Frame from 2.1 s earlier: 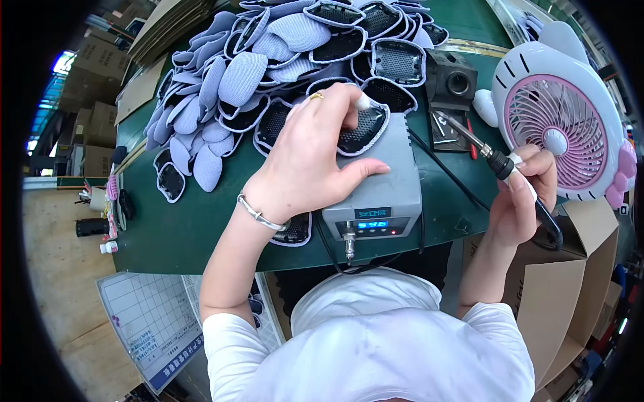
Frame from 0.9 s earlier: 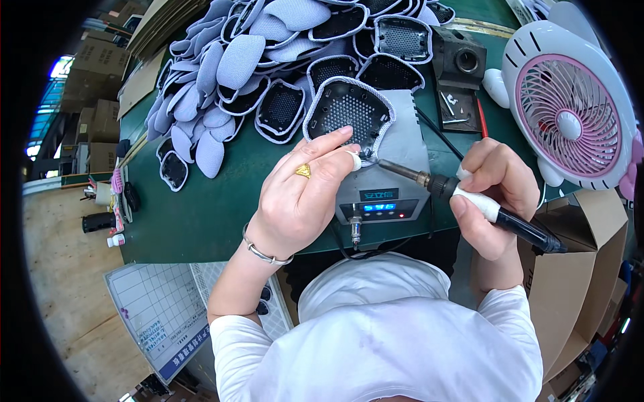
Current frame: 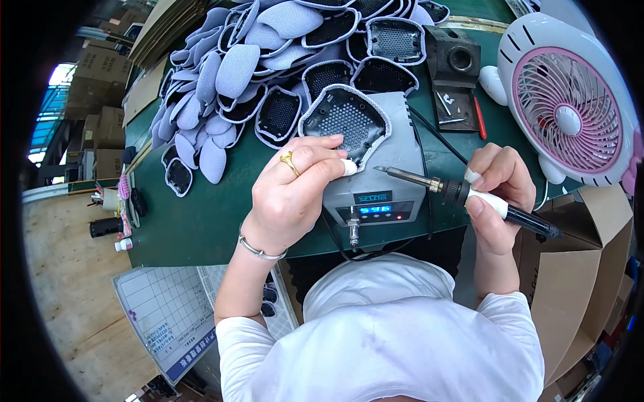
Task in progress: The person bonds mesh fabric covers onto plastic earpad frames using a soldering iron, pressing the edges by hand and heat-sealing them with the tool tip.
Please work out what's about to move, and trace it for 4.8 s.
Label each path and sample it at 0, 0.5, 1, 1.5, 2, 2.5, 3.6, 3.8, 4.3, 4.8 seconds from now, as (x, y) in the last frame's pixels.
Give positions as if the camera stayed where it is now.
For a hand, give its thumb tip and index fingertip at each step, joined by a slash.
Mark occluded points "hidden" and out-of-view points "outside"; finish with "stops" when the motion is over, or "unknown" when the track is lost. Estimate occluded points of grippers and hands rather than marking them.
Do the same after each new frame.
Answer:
soldering iron with black and white handle: (460, 192) (443, 181) (501, 163) (421, 142) (410, 141) (481, 144) (480, 160) (493, 162) (435, 176) (494, 143)
lavender mesh pad with black frame: (345, 125) (350, 122) (324, 110) (329, 117) (336, 122) (339, 136) (334, 129) (330, 121) (329, 127) (289, 178)
left hand: (334, 168)/(346, 166) (339, 167)/(352, 157) (282, 128)/(271, 103) (296, 136)/(269, 106) (307, 142)/(280, 106) (322, 160)/(302, 132) (336, 172)/(349, 150) (325, 162)/(336, 143) (319, 168)/(333, 157) (293, 213)/(290, 195)
right hand: (471, 204)/(482, 187) (453, 202)/(469, 187) (524, 182)/(529, 161) (443, 145)/(470, 144) (433, 137)/(462, 140) (498, 168)/(508, 136) (488, 187)/(501, 164) (504, 182)/(514, 159) (451, 196)/(465, 174) (506, 170)/(520, 149)

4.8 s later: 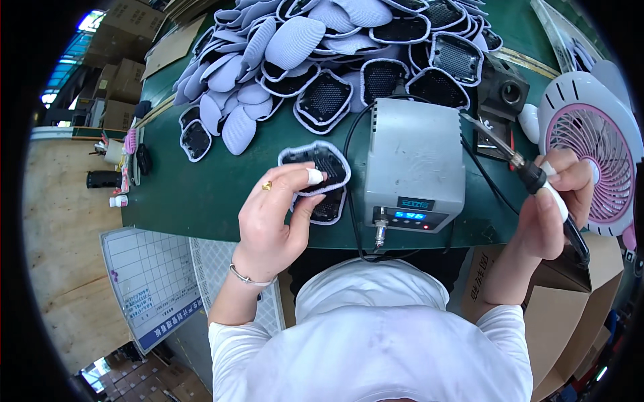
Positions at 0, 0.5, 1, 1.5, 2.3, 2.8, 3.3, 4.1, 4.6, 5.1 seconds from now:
soldering iron with black and white handle: (532, 177) (530, 194) (514, 209) (470, 197) (468, 166) (476, 164) (472, 154) (504, 151) (491, 174) (520, 159)
lavender mesh pad with black frame: (317, 165) (325, 195) stops
lavender mesh pad with black frame: (325, 98) (324, 94) (380, 128) (391, 124) (377, 111) (382, 116) (373, 107) (373, 111) (401, 116) (387, 122)
left hand: (323, 202)/(327, 183) (329, 115)/(335, 94) (352, 155)/(374, 142) (367, 170)/(384, 160) (340, 131)/(327, 100) (347, 132)/(335, 100) (342, 125)/(339, 97) (342, 128)/(337, 84) (363, 130)/(354, 86) (351, 139)/(347, 107)
right hand: (538, 203)/(551, 188) (541, 214)/(550, 197) (528, 224)/(537, 207) (473, 220)/(491, 202) (492, 171)/(505, 179) (482, 165)/(502, 171) (488, 161)/(512, 157) (515, 159)/(534, 160) (505, 205)/(523, 186) (534, 181)/(549, 166)

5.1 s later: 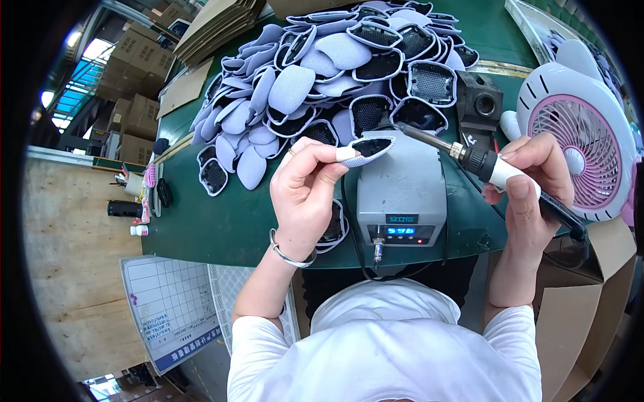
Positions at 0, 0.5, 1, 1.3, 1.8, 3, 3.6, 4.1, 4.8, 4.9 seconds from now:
soldering iron with black and white handle: (480, 163) (473, 199) (462, 187) (505, 178) (503, 190) (512, 190) (505, 203) (464, 195) (465, 175) (496, 172)
lavender mesh pad with black frame: (367, 151) (366, 160) (367, 157) (365, 140) (339, 138) (368, 157) (370, 160) (377, 153) (373, 153) (350, 158)
left hand: (343, 168)/(336, 142) (369, 198)/(373, 165) (370, 193)/(381, 170) (350, 155)/(369, 140) (334, 152)/(323, 119) (363, 194)/(372, 181) (344, 189)/(358, 174) (345, 179)/(366, 182) (339, 178)/(360, 179) (324, 189)/(340, 184)
right hand: (495, 179)/(511, 163) (483, 211)/(496, 191) (464, 209)/(476, 193) (518, 187)/(524, 174) (516, 199)/(519, 188) (519, 208)/(529, 191) (520, 212)/(523, 196) (476, 207)/(489, 195) (471, 198)/(489, 188) (499, 193)/(510, 179)

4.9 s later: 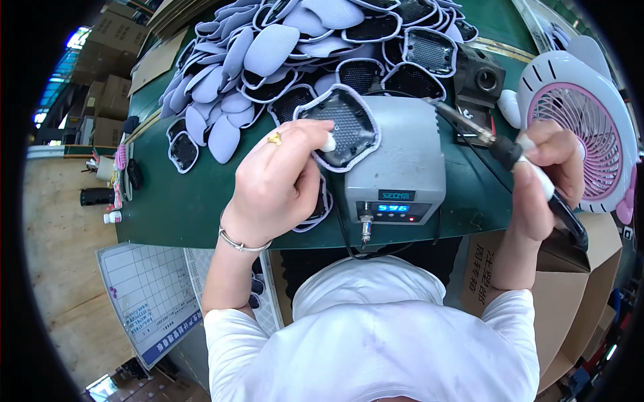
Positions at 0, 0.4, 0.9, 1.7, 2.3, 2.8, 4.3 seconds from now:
soldering iron with black and white handle: (506, 152) (518, 152) (508, 181) (446, 194) (455, 175) (465, 172) (451, 189)
lavender mesh pad with black frame: (340, 126) (305, 197) stops
lavender mesh pad with black frame: (292, 105) (292, 105) (308, 114) (361, 126) (364, 121) (370, 117) (373, 114)
left hand: (308, 161)/(327, 156) (276, 196)/(288, 178) (284, 133)/(287, 104) (348, 167)/(362, 162) (344, 162)/(366, 155) (342, 154)/(372, 141) (348, 155)/(368, 159)
right hand: (508, 175)/(520, 161) (551, 181)/(532, 159) (522, 202)/(529, 183) (455, 213)/(472, 206) (461, 198)/(477, 189) (482, 185)/(496, 180) (467, 203)/(480, 191)

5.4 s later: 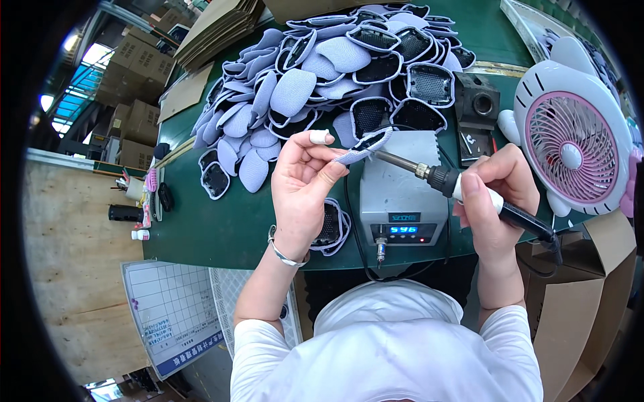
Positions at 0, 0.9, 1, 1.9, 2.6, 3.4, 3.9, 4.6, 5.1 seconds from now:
soldering iron with black and white handle: (444, 181) (480, 179) (483, 194) (488, 188) (520, 184) (533, 178) (524, 193) (491, 220) (445, 222)
lavender mesh pad with black frame: (364, 147) (366, 159) (366, 170) (366, 157) hidden hidden hidden hidden hidden
lavender mesh pad with black frame: (214, 181) (214, 181) (214, 181) (214, 181) (214, 181) (214, 181) (256, 179) (361, 172) (373, 168)
stack of lavender mesh pads: (330, 227) (330, 227) (330, 227) hidden (255, 239) hidden hidden hidden hidden
left hand: (343, 165)/(327, 136) (347, 177)/(339, 154) (366, 191)/(357, 160) (365, 197)/(380, 175) (272, 258)/(249, 227) (212, 223)/(195, 201) (266, 195)/(259, 159) (355, 192)/(369, 172) (361, 195)/(375, 192)
right hand: (464, 181)/(478, 185) (493, 189)/(503, 171) (496, 202)/(506, 182) (501, 200)/(508, 184) (533, 194)/(533, 185) (548, 185)/(549, 175) (537, 198)/(539, 188) (513, 230)/(517, 215) (459, 235)/(472, 221)

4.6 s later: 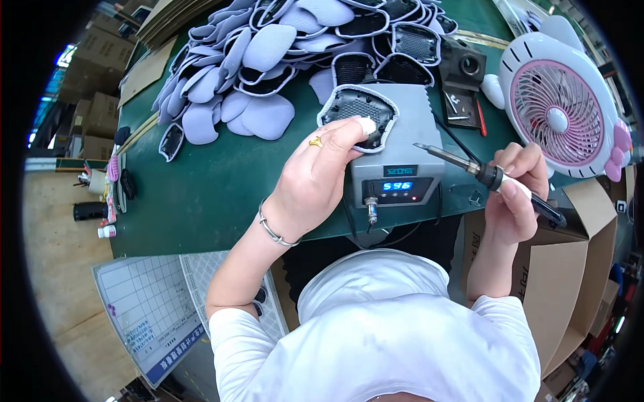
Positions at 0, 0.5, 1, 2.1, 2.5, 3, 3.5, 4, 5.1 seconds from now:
soldering iron with black and white handle: (490, 176) (448, 175) (496, 164) (462, 179) (443, 170) (461, 150) (429, 132) (451, 123) (476, 130)
lavender mesh pad with black frame: (359, 118) (372, 113) (363, 108) (360, 117) (365, 117) (349, 102) (352, 106) (352, 104) (356, 111)
left hand: (344, 148)/(363, 122) (350, 150)/(370, 144) (329, 133)/(336, 110) (338, 157)/(348, 140) (338, 157)/(359, 148) (321, 129)/(319, 118) (320, 129)/(297, 103) (324, 126)/(303, 89) (340, 138)/(332, 107)
right hand: (513, 185)/(515, 170) (463, 189)/(475, 174) (508, 178)/(514, 164) (482, 187)/(489, 173) (456, 184)/(466, 170) (482, 153)/(492, 150) (449, 126)/(463, 134) (464, 120)/(479, 123) (495, 138)/(500, 130)

